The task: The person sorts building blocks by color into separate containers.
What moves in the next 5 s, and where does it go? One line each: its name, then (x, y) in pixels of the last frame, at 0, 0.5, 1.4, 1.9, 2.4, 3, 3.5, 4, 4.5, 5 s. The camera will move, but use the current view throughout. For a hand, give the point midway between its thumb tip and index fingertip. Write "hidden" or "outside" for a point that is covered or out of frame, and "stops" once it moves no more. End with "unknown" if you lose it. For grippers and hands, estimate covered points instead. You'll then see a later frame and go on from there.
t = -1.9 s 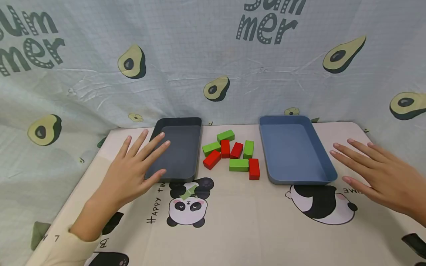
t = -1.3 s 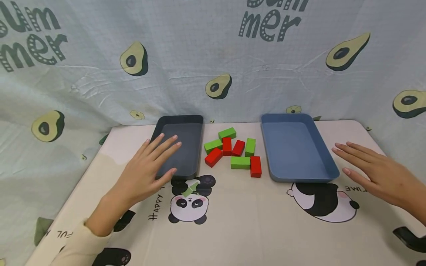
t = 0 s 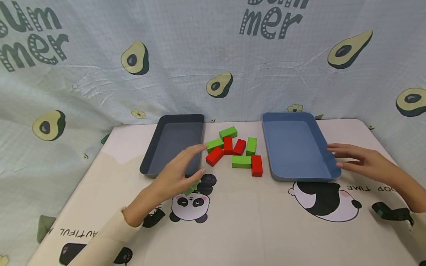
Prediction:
green rectangular block: (242, 161) (242, 161) (242, 161) (242, 161) (241, 164) (241, 168) (241, 169) (240, 170) (240, 170) (238, 162)
left hand: (204, 159) (218, 159) (229, 156) (235, 158) (236, 163) (238, 168) (237, 168) (238, 169) (238, 170) (237, 162)

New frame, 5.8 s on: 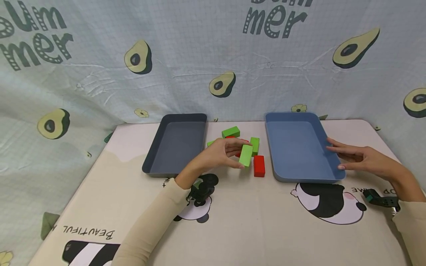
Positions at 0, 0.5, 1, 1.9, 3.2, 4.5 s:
green rectangular block: (246, 156) (249, 156) (253, 154) (262, 151) (266, 145) (273, 136)
left hand: (244, 157) (247, 156) (252, 154) (259, 151) (265, 144) (272, 135)

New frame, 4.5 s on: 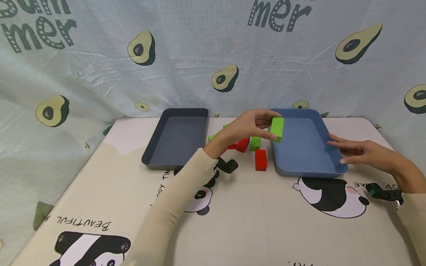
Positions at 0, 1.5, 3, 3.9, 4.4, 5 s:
green rectangular block: (277, 129) (287, 126) (300, 130) (308, 129) (308, 137) (308, 137)
left hand: (275, 128) (286, 125) (300, 129) (308, 127) (309, 134) (286, 118)

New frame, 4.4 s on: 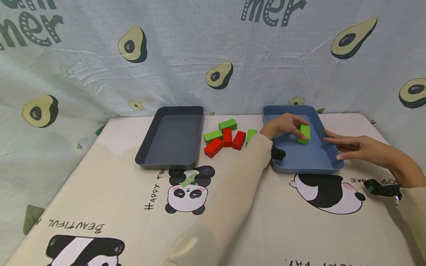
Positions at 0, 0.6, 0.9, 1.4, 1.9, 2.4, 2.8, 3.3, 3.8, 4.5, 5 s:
green rectangular block: (251, 137) (251, 137) (251, 137) (251, 137) (251, 137) (252, 139) (252, 138) (252, 139) (255, 136) (259, 122) (262, 123)
left hand: (305, 131) (281, 115) (252, 121) (247, 131) (250, 133) (250, 137) (251, 137) (252, 138) (255, 135) (260, 122) (263, 122)

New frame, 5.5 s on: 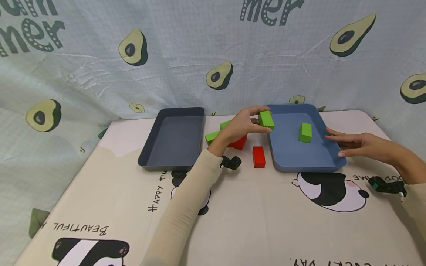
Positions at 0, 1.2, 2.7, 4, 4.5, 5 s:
green rectangular block: (266, 120) (270, 120) (279, 123) (285, 122) stops
left hand: (268, 120) (272, 120) (279, 123) (285, 122) stops

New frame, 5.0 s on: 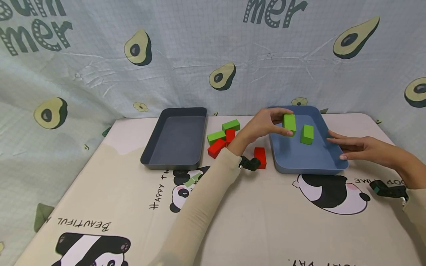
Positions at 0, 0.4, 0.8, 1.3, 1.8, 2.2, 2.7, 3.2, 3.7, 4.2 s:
green rectangular block: (290, 124) (289, 126) (289, 128) (286, 129) (290, 129) (294, 131) (298, 130) (299, 129) (299, 132) (299, 133)
left hand: (290, 124) (290, 126) (290, 127) (287, 128) (292, 128) (295, 129) (299, 128) (300, 127) (301, 129) (300, 131)

